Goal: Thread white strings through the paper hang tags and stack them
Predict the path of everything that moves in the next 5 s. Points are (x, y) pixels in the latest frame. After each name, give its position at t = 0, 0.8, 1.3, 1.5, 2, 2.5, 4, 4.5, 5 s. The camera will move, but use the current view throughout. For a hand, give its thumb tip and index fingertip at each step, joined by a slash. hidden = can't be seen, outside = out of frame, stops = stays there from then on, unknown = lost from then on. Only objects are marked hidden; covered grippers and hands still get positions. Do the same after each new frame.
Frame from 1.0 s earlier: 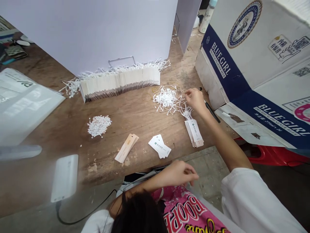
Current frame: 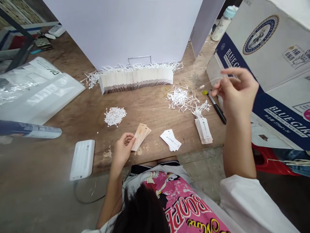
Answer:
white printed hang tag: (170, 139) (166, 141) (155, 144) (173, 149) (171, 164) (165, 161) (160, 153) (166, 156) hidden
peach paper hang tag: (139, 137) (159, 148) (154, 139) (156, 151) (166, 194) hidden hidden hidden hidden
white tag string: (213, 80) (182, 133) (185, 164) (191, 169) (187, 160) (185, 164) (167, 156) (172, 157) (178, 159)
left hand: (136, 138)/(134, 137) (161, 148)/(156, 139) (160, 150)/(159, 138) (181, 167)/(184, 163) (180, 169)/(177, 170) (175, 177)/(173, 175) (164, 158)/(164, 153) (164, 160)/(172, 156) (166, 163)/(176, 158)
right hand: (218, 84)/(218, 77) (173, 145)/(174, 148) (193, 162)/(191, 155) (197, 163)/(194, 158) (196, 158)/(196, 150) (203, 162)/(202, 156) (167, 159)/(166, 160) (170, 159)/(171, 163) (172, 160)/(177, 155)

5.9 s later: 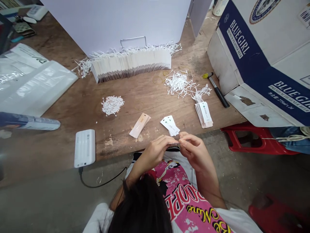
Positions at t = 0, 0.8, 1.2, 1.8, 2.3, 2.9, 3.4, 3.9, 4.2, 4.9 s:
white printed hang tag: hidden (166, 142) (165, 141) (163, 145) (167, 142) (184, 138) (209, 115) (206, 112) stops
white tag string: (178, 142) (186, 133) (176, 137) (171, 137) (174, 138) (202, 136) (210, 97) (200, 96) hidden hidden
left hand: (170, 145)/(179, 145) (171, 144)/(174, 141) (170, 144)/(170, 145) (171, 147)/(167, 149) (170, 144)/(171, 145) (188, 139)/(190, 140) (212, 125)/(213, 130) (219, 135)/(221, 143) (170, 129)/(172, 130) (140, 129)/(139, 128)
right hand: (181, 142)/(181, 141) (193, 142)/(192, 136) (174, 145)/(175, 145) (172, 144)/(172, 147) (172, 147)/(172, 143) (214, 135)/(213, 135) (211, 91)/(211, 93) (201, 90)/(199, 89) (187, 117)/(182, 110) (181, 134)/(178, 131)

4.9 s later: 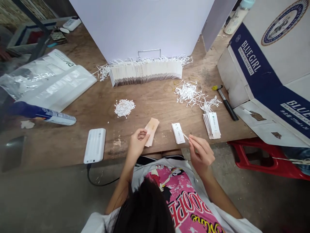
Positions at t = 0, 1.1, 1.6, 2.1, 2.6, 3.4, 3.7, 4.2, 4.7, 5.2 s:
white printed hang tag: (179, 133) (160, 133) (153, 137) (155, 139) (153, 114) (162, 126) (161, 144) (164, 126) (167, 131) (166, 133)
peach paper hang tag: (151, 131) (158, 130) (155, 148) (156, 150) (148, 102) (167, 128) (177, 141) (166, 120) hidden hidden
white tag string: hidden hidden (183, 98) (182, 92) (206, 86) (207, 142) (212, 162) (217, 148) (185, 153) (179, 144)
left hand: (149, 133)/(147, 132) (158, 137)/(157, 134) (155, 134)/(151, 131) (156, 133)/(151, 129) (169, 121)/(167, 111) (180, 133)/(182, 133) (181, 139)/(183, 140) (183, 139)/(183, 138) (178, 141)/(181, 139) (175, 144)/(174, 136)
right hand: (189, 142)/(187, 139) (161, 151)/(159, 148) (183, 100)/(180, 100) (182, 89)/(181, 90) (220, 85)/(217, 74) (268, 158)/(216, 134) (289, 213)/(268, 203) (305, 174)/(293, 170) (207, 201)/(205, 184) (182, 145)/(175, 141)

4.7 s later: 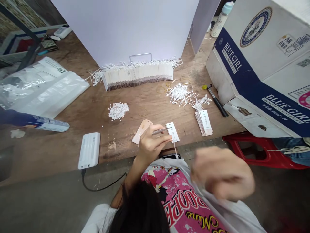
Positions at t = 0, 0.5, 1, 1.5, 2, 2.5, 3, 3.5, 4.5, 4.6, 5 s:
white printed hang tag: (160, 131) (160, 133) (164, 139) (165, 141) (166, 144) (167, 146) (162, 145) (163, 146) (159, 141) (157, 139) (153, 138)
white tag string: (175, 149) (171, 142) (168, 139) (170, 141) (173, 151) (182, 145) (173, 143) (172, 141) (173, 143) (171, 144) (166, 141)
left hand: (169, 138)/(171, 137) (167, 142)/(167, 135) (161, 142)/(165, 140) (161, 148)/(171, 141) (166, 153)/(176, 152) (163, 148)/(170, 146) (165, 147)/(165, 144) (164, 148)/(166, 145) (158, 143)/(160, 141) (157, 142)/(159, 139) (153, 140)/(156, 137)
right hand: (195, 192)/(193, 176) (174, 143)/(168, 140) (168, 140)/(164, 149) (170, 141)/(164, 150) (175, 151)/(173, 146) (199, 151)/(195, 153) (170, 149)/(171, 148) (170, 147)/(169, 147) (179, 154)/(181, 151) (180, 154)/(181, 147) (176, 152)/(174, 150)

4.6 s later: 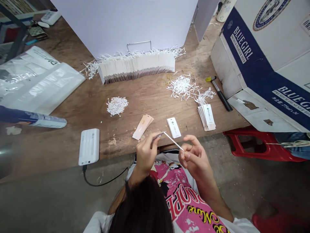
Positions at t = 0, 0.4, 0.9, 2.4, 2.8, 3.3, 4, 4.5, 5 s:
white printed hang tag: (158, 135) (154, 135) (153, 135) (175, 136) (192, 138) (213, 120) (209, 116) stops
white tag string: (174, 141) (168, 138) (164, 141) (179, 134) (208, 134) (215, 100) (205, 98) hidden hidden
left hand: (158, 138)/(160, 136) (154, 137)/(157, 134) (155, 136)/(156, 134) (173, 140)/(176, 135) (194, 139)/(198, 139) (213, 133)/(216, 137) (216, 148)/(216, 155) (185, 188)/(201, 164) (134, 171)/(140, 163)
right hand: (184, 152)/(184, 144) (179, 150)/(177, 146) (167, 157)/(167, 156) (176, 137)/(179, 138) (216, 131)/(215, 129) (214, 93)/(216, 93) (205, 88)/(204, 84) (179, 140)/(175, 131) (179, 143)/(172, 139)

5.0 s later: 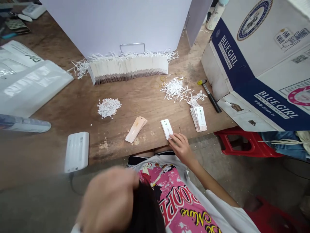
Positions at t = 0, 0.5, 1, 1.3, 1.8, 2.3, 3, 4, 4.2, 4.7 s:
white printed hang tag: (167, 129) (167, 129) (161, 128) (155, 131) (145, 132) (145, 139) (148, 122) (159, 128) (157, 130) (166, 138)
peach paper hang tag: (136, 129) (138, 128) (147, 131) (149, 134) (149, 141) (145, 154) (148, 110) (160, 118) (159, 121) hidden
white tag string: hidden hidden hidden hidden hidden (171, 98) (170, 125) (182, 140) (179, 142) (170, 136)
left hand: (126, 175)/(133, 167) (133, 127)/(133, 126) (142, 129)/(140, 127) (152, 129)/(150, 126) (140, 129)/(141, 127) (143, 131)/(140, 124) (158, 129)/(162, 121) (168, 137)/(165, 138) (159, 133)/(158, 124) (163, 141)/(169, 135)
right hand: (172, 145)/(166, 140) (170, 143)/(164, 140) (167, 143)/(162, 141) (160, 151)/(152, 151) (171, 96)/(170, 97) (172, 98)/(170, 98) (175, 122)/(176, 129) (207, 137)/(205, 136) (193, 135)/(193, 133) (169, 137)/(174, 132)

